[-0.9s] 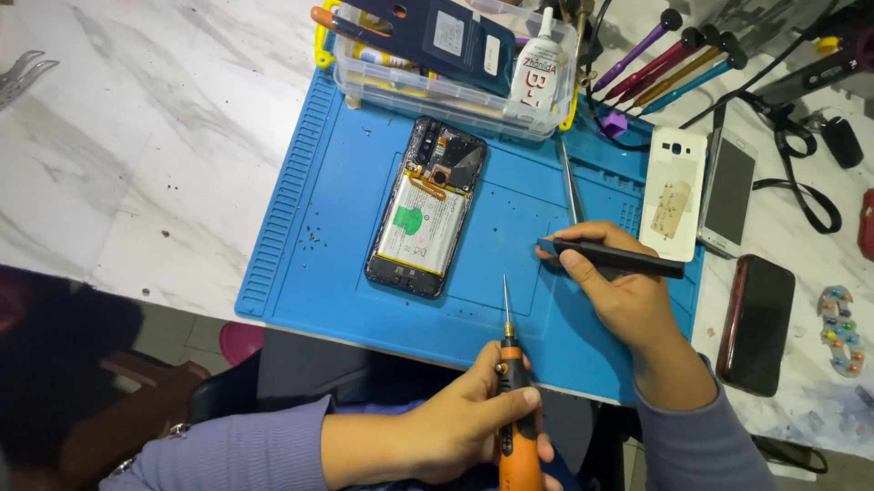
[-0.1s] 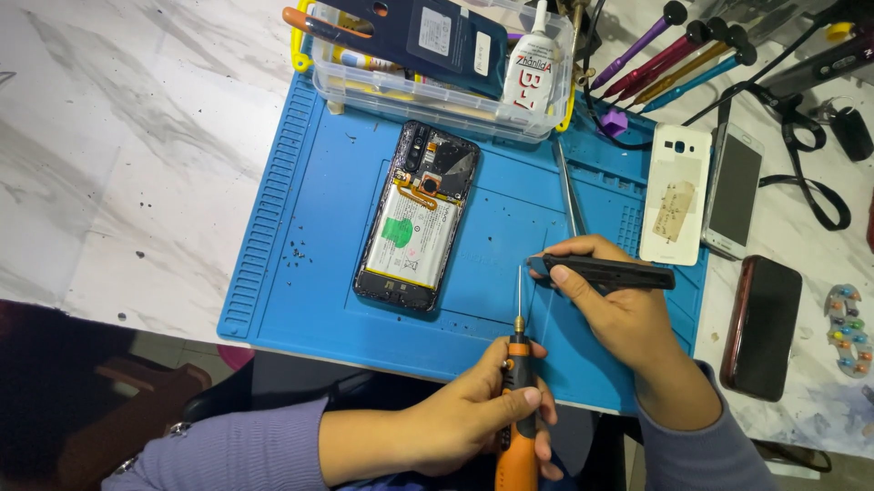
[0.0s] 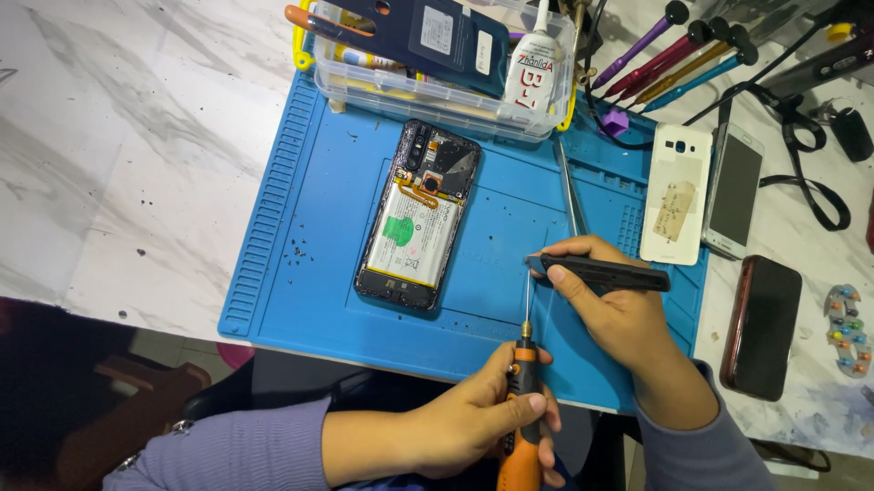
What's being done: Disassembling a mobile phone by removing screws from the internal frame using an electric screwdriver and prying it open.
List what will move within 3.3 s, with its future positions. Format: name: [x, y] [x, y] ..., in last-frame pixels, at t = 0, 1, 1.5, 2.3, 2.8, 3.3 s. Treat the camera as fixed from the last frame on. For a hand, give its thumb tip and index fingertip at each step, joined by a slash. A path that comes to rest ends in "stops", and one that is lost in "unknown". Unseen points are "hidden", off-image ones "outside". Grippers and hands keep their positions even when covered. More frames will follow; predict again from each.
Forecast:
orange and black electric screwdriver: [524, 419] [512, 417] [326, 237] [411, 92] [512, 198] [603, 190]
black utility knife: [598, 274] [608, 264] [579, 258] [580, 191] [563, 177] [563, 177]
left hand: [542, 397]/[553, 367] [528, 393]/[536, 357] [308, 121]/[371, 72] outside [527, 178]/[527, 139] [414, 175]/[424, 120]
right hand: [552, 267]/[544, 254] [554, 279]/[573, 246] [539, 276]/[545, 259] [568, 226]/[613, 125] [514, 288]/[517, 221] [568, 282]/[598, 181]

